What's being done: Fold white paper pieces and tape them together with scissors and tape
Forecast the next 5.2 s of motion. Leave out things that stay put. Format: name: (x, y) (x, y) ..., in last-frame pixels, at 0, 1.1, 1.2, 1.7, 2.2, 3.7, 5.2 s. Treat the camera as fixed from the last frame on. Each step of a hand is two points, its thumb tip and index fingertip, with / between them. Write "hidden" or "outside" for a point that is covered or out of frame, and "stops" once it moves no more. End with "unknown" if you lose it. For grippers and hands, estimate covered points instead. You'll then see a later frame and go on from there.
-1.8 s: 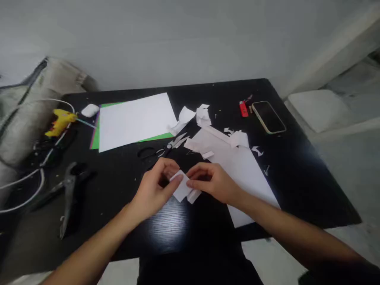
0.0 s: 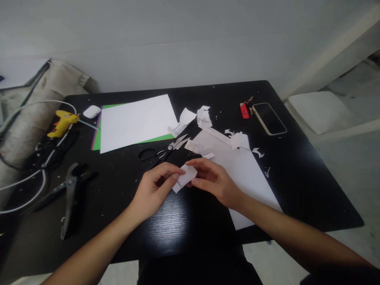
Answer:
left hand: (179, 173)/(185, 175) (188, 186)/(188, 170) (188, 187)/(189, 169) (184, 178)/(185, 173) (183, 178)/(182, 177) (182, 176)/(177, 181) (185, 177)/(180, 175)
right hand: (191, 182)/(186, 165) (190, 175)/(190, 168) (191, 175)/(190, 168) (194, 180)/(188, 169) (192, 177)/(192, 176) (189, 177)/(197, 176) (188, 178)/(192, 177)

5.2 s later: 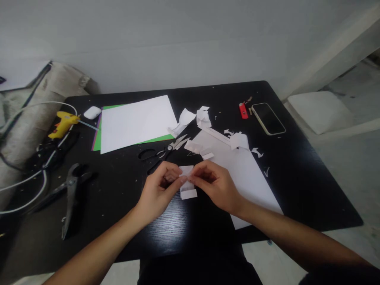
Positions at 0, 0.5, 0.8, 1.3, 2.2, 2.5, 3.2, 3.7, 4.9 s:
long folded white paper strip: (188, 182) (192, 174) (189, 177) (188, 175) (184, 171) stops
left hand: (185, 177)/(180, 175) (185, 177)/(181, 173) (181, 172)/(176, 171) (183, 177)/(182, 177) (176, 170)/(175, 171) (181, 172)/(177, 172) (183, 176)/(178, 175) (176, 171)/(172, 173) (175, 170)/(172, 171)
right hand: (187, 178)/(192, 177) (193, 173)/(192, 157) (190, 179)/(188, 170) (188, 178)/(190, 169) (192, 172)/(190, 164) (189, 176)/(194, 162) (187, 177)/(197, 168) (203, 167)/(206, 169) (196, 169)/(201, 170)

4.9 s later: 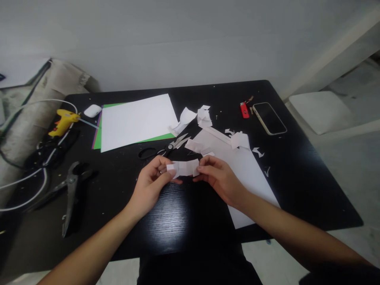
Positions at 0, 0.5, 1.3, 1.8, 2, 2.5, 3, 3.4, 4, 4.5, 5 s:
long folded white paper strip: (184, 169) (186, 170) (176, 169) (175, 168) (174, 167) (178, 175) (182, 177) (188, 178) (191, 172) (197, 171) (196, 168)
small folded white paper piece: (209, 154) (208, 154) (206, 154) (204, 158) (202, 160) (189, 174) (189, 173) (179, 182) (167, 159) (186, 170) (185, 170)
left hand: (176, 168)/(173, 170) (183, 173)/(173, 168) (180, 169)/(175, 161) (182, 170)/(178, 167) (180, 169)/(176, 167) (186, 177)/(184, 170) (190, 180)/(187, 170) (190, 185)/(192, 171) (172, 167)/(166, 156) (182, 178)/(182, 163) (184, 179)/(183, 165)
right hand: (196, 168)/(202, 169) (191, 175)/(199, 159) (210, 158)/(204, 149) (205, 157)/(201, 159) (206, 157)/(201, 160) (189, 176)/(195, 166) (187, 178)/(194, 169) (188, 178)/(192, 170) (190, 173)/(194, 164) (193, 169)/(196, 163) (191, 175)/(199, 172)

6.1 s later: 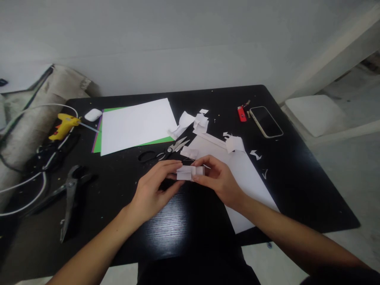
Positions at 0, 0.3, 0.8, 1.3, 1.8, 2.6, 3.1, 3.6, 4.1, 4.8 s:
long folded white paper strip: (195, 172) (198, 173) (201, 175) (199, 176) (192, 173) (190, 174) (189, 175) (186, 179) (188, 183) (190, 182)
small folded white paper piece: (184, 173) (185, 173) (189, 178) (186, 176) (171, 162) stops
left hand: (180, 181)/(184, 167) (179, 181)/(186, 166) (184, 186)/(185, 168) (184, 180)/(181, 182) (172, 166)/(171, 170) (188, 184)/(185, 178) (188, 184)/(180, 182) (183, 182)/(179, 171) (184, 176)/(182, 180) (185, 181)/(181, 178)
right hand: (192, 178)/(196, 167) (191, 180)/(194, 165) (189, 179)/(195, 172) (188, 182)/(193, 174) (194, 170)/(192, 165) (188, 181)/(189, 170) (188, 180)/(191, 174) (186, 181)/(188, 173) (186, 180)/(190, 171) (189, 170)/(192, 173)

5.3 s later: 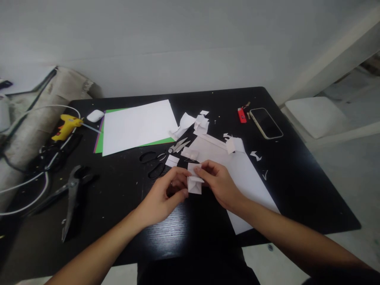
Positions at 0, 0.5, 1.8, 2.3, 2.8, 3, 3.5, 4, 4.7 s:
long folded white paper strip: (195, 178) (189, 178) (187, 174) (190, 175) (191, 175) (190, 175) (189, 175) (189, 174) (191, 173)
left hand: (187, 191)/(192, 178) (187, 180)/(187, 180) (186, 179)/(185, 174) (181, 182)/(187, 182) (185, 180)/(183, 178) (187, 180)/(185, 177) (184, 177)/(185, 175) (168, 166)/(168, 163) (170, 165)/(164, 162)
right hand: (193, 167)/(198, 172) (191, 168)/(193, 168) (188, 178)/(189, 174) (192, 173)/(189, 169) (192, 173)/(193, 170) (191, 173)/(192, 170) (188, 179)/(189, 169) (190, 177)/(190, 171) (191, 176)/(188, 169)

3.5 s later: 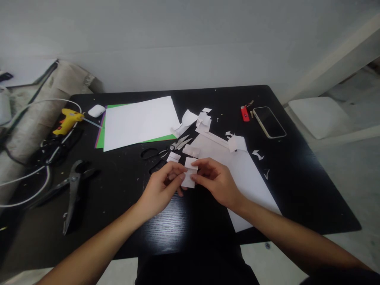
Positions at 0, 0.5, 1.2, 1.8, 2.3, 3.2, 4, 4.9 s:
long folded white paper strip: (190, 173) (190, 171) (192, 170) (193, 167) (192, 166) (193, 178) (199, 174) (201, 174)
small folded white paper piece: (174, 158) (174, 158) (175, 158) (179, 159) (176, 170) (184, 171) (188, 173) (189, 173)
left hand: (186, 174)/(186, 173) (170, 162)/(169, 160) (172, 161)/(165, 159) (174, 165)/(177, 157) (180, 172)/(173, 166) (182, 168)/(179, 168) (184, 175)/(185, 165) (188, 181)/(180, 167)

